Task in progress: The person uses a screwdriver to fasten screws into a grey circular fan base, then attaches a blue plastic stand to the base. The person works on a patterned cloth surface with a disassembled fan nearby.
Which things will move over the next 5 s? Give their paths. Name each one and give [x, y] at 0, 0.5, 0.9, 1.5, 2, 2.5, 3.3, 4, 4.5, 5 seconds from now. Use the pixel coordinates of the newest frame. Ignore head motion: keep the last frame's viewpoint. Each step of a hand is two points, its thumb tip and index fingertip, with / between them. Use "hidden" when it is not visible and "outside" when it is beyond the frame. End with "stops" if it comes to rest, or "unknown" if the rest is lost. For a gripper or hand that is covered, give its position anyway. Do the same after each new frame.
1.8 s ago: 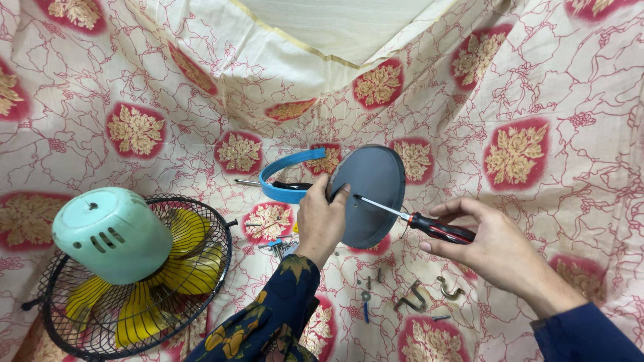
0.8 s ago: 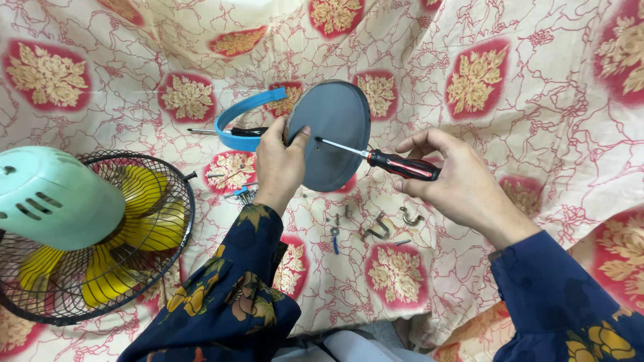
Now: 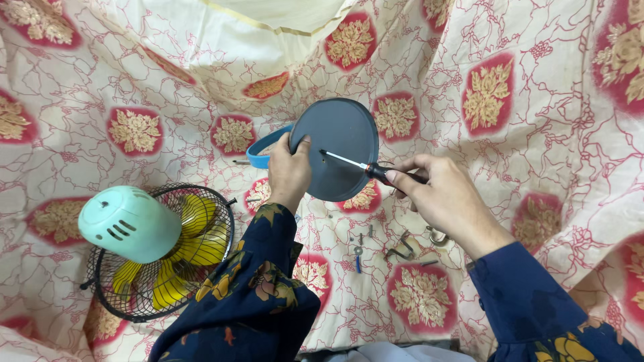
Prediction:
grey circular fan base: [335, 149] [352, 155] [359, 152] [369, 147] [373, 147] [371, 147] [369, 148] [367, 150] [369, 148] [370, 159]
curved blue plastic stand: [253, 151] [261, 152] [262, 150] [271, 150] stops
red and black screwdriver: [376, 171] [388, 169] [396, 174] [408, 170] [415, 170] [414, 170] [414, 165] [410, 167] [412, 169] [411, 177]
left hand: [306, 137]/[303, 141] [327, 143]/[320, 148] [336, 143]/[328, 151] [347, 138]/[341, 150] [351, 142]/[345, 152] [347, 139]/[342, 145] [344, 140]/[339, 149] [343, 144]/[341, 151] [345, 141]/[342, 150] [346, 152]/[341, 161]
right hand: [396, 181]/[400, 178] [404, 176]/[407, 164] [406, 197]/[413, 170] [424, 193]/[433, 171] [426, 195]/[441, 164] [420, 197]/[445, 162] [436, 169]/[441, 170] [417, 186]/[438, 152] [431, 171]/[435, 168] [431, 175]/[438, 174]

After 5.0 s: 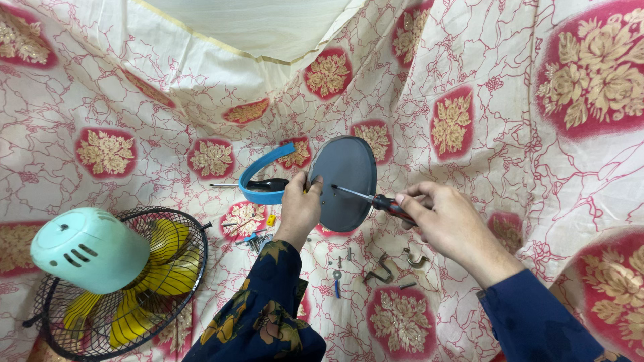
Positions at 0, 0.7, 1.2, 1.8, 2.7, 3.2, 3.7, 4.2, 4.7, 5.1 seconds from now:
grey circular fan base: [343, 184] [332, 195] [332, 190] [338, 191] [336, 197] stops
curved blue plastic stand: [247, 177] [232, 193] [232, 194] [237, 184] stops
red and black screwdriver: [381, 202] [362, 215] [364, 215] [368, 216] [367, 223] [369, 224] [370, 227] [368, 227] [369, 226] [371, 222]
left hand: [320, 177]/[316, 186] [307, 189]/[303, 194] [309, 185]/[306, 191] [315, 187]/[314, 193] [312, 189]/[314, 195] [314, 193]/[315, 202] stops
right hand: [399, 200]/[406, 200] [367, 239]/[381, 204] [364, 231]/[383, 217] [369, 236]/[381, 208] [378, 231]/[379, 219] [374, 232]/[378, 220] [377, 245]/[383, 227] [371, 247]/[377, 223] [364, 247]/[376, 216] [378, 223]/[380, 218]

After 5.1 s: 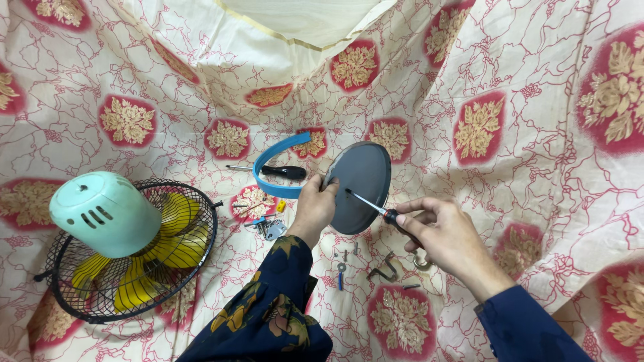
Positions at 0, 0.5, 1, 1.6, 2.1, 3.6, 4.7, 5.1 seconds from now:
grey circular fan base: [357, 188] [358, 188] [354, 197] [354, 201] [353, 201] [354, 207] [349, 209] [348, 209]
red and black screwdriver: [391, 216] [401, 221] [436, 226] [380, 191] [380, 198] [387, 251] [377, 259] [381, 246]
left hand: [337, 179]/[337, 187] [335, 178]/[335, 187] [331, 184]/[330, 193] [332, 194]/[327, 200] [331, 191]/[325, 196] [338, 217]/[327, 191] [331, 223]/[322, 192] [329, 224]/[320, 192]
right hand: [399, 217]/[400, 213] [413, 221]/[404, 217] [424, 221]/[423, 230] [345, 207]/[364, 199] [352, 200]/[355, 203] [383, 263]/[385, 258] [383, 253]/[379, 266] [389, 261]/[389, 244]

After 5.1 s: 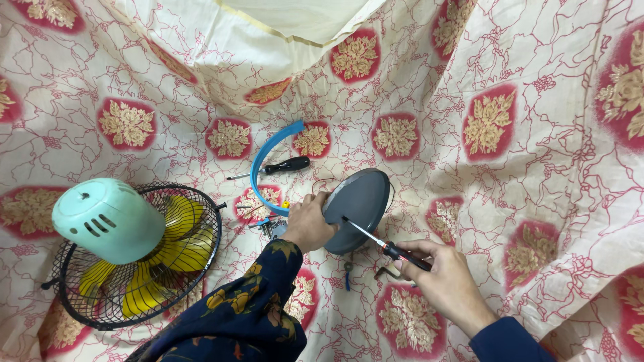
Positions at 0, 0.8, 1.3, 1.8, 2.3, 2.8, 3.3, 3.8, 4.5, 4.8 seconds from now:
left hand: [338, 227]/[328, 195] [350, 233]/[325, 198] [342, 228]/[325, 196] stops
right hand: [401, 265]/[400, 247] [405, 255]/[398, 255] [396, 272]/[398, 251] [391, 268]/[406, 257] [403, 252]/[398, 251] [407, 247]/[403, 252] [412, 254]/[416, 251] [410, 259]/[421, 246] [409, 248]/[411, 247] [396, 271]/[403, 242]

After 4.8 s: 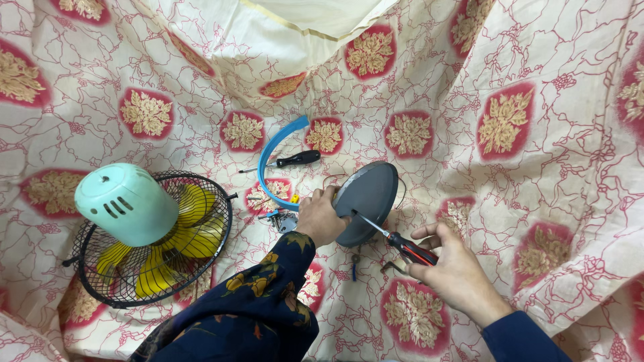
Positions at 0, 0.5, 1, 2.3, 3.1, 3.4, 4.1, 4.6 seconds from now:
grey circular fan base: [365, 203] [363, 203] [366, 202] [368, 200] [369, 201] [361, 181] [328, 146] [319, 130]
red and black screwdriver: [396, 240] [397, 238] [403, 237] [408, 250] [445, 261] [437, 261] [459, 260] [426, 241]
left hand: [349, 220]/[337, 189] [348, 219]/[336, 188] [351, 220]/[338, 186] [355, 217]/[339, 184] [355, 209]/[342, 189] [349, 181]/[337, 169] [312, 137]/[302, 125] [300, 121]/[289, 107]
right hand: [404, 263]/[412, 236] [409, 265]/[421, 233] [419, 241]/[420, 238] [437, 260]/[424, 270] [444, 268]/[436, 277] [435, 271]/[431, 284] [442, 287]/[451, 280] [409, 263]/[420, 252]

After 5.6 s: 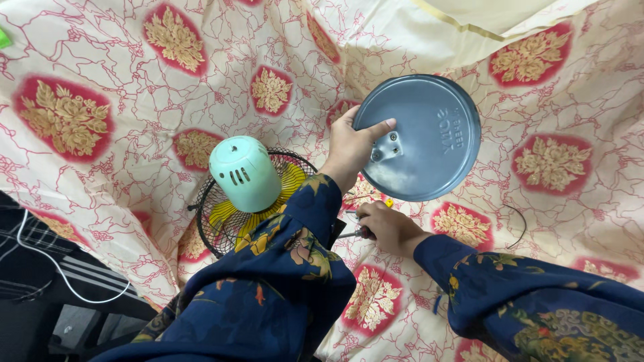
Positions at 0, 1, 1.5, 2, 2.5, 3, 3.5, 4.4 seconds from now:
grey circular fan base: [418, 138] [417, 150] [418, 158] [413, 172] [414, 201] [402, 218] stops
curved blue plastic stand: hidden [330, 143] [331, 146] [327, 149] [328, 154] [326, 157] [328, 158] [335, 158]
red and black screwdriver: [363, 232] [372, 233] [411, 271] [428, 280] [429, 278] [442, 283] [477, 269] [479, 275]
left hand: [392, 123]/[385, 109] [398, 135]/[391, 118] [400, 142]/[391, 119] [397, 158]/[390, 140] [397, 191]/[390, 179] [386, 207]/[378, 196] [382, 212]/[371, 198] [379, 216]/[375, 202]
right hand: [375, 233]/[362, 226] [374, 246]/[379, 237] [421, 284]/[408, 268] [438, 293]/[433, 286] [439, 300]/[416, 279] [449, 298]/[439, 284] [474, 283]/[477, 280] [455, 288]/[465, 292]

